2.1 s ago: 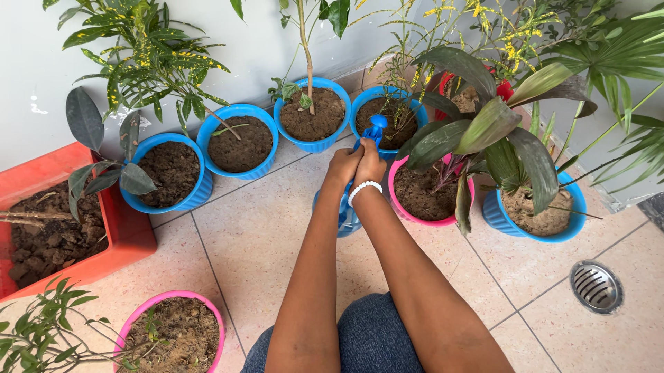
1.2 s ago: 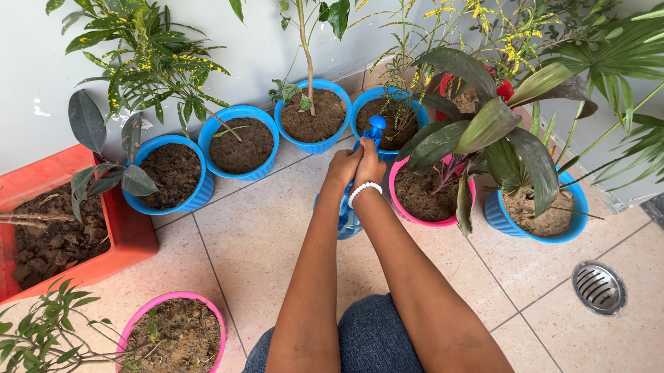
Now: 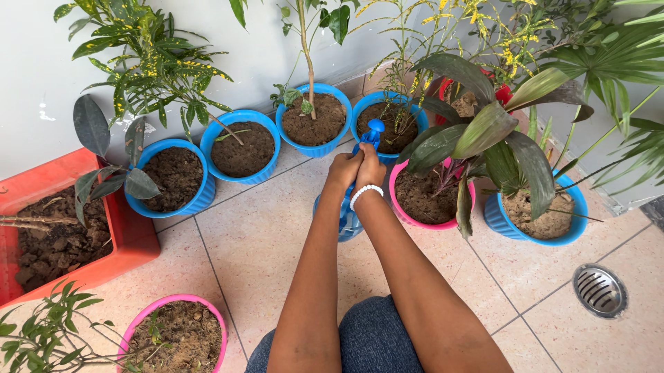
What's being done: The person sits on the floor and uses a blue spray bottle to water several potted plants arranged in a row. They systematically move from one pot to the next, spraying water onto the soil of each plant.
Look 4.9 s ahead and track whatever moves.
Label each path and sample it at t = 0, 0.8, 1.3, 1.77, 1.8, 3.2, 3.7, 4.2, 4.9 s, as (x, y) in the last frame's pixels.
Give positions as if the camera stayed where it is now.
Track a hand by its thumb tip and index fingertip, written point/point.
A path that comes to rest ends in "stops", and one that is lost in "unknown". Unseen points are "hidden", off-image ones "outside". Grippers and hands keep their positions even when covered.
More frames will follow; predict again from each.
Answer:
left hand: (363, 149)/(363, 166) (364, 149)/(362, 166) (363, 148)/(361, 167) (361, 148)/(360, 166) (361, 148)/(360, 166) (363, 150)/(362, 163) (363, 149)/(362, 166) (362, 147)/(360, 165) (332, 151)/(337, 167)
right hand: (364, 144)/(359, 155) (365, 145)/(359, 155) (364, 144)/(357, 154) (363, 144)/(356, 154) (363, 144)/(356, 154) (364, 144)/(356, 153) (364, 144)/(357, 153) (363, 143)/(355, 155) (330, 147)/(334, 158)

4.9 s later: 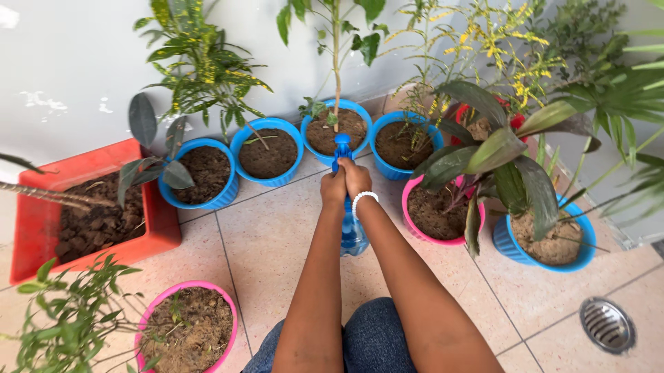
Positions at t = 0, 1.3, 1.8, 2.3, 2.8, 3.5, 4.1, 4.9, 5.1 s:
blue spray bottle: (349, 216) (336, 225) stops
left hand: (343, 164)/(346, 180) (323, 167)/(335, 177) (324, 168)/(335, 182) (323, 167)/(335, 184) (323, 167)/(334, 184) (325, 167)/(335, 183) (327, 164)/(335, 181) stops
right hand: (341, 160)/(344, 171) (319, 163)/(323, 171) (320, 164)/(323, 171) (320, 164)/(323, 172) (319, 164)/(322, 172) (321, 163)/(323, 168) (324, 160)/(326, 169) stops

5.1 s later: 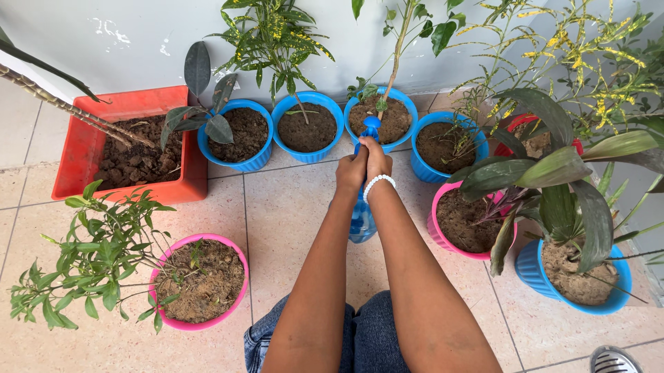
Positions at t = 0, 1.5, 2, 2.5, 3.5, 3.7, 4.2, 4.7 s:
left hand: (365, 144)/(366, 162) (385, 139)/(382, 160) (381, 136)/(383, 157) (380, 134)/(381, 157) (368, 137)/(375, 158) (365, 135)/(371, 156) (361, 144)/(367, 153) (360, 144)/(367, 155)
right hand: (363, 138)/(362, 149) (386, 136)/(377, 153) (385, 132)/(375, 152) (384, 132)/(376, 152) (376, 134)/(369, 147) stops

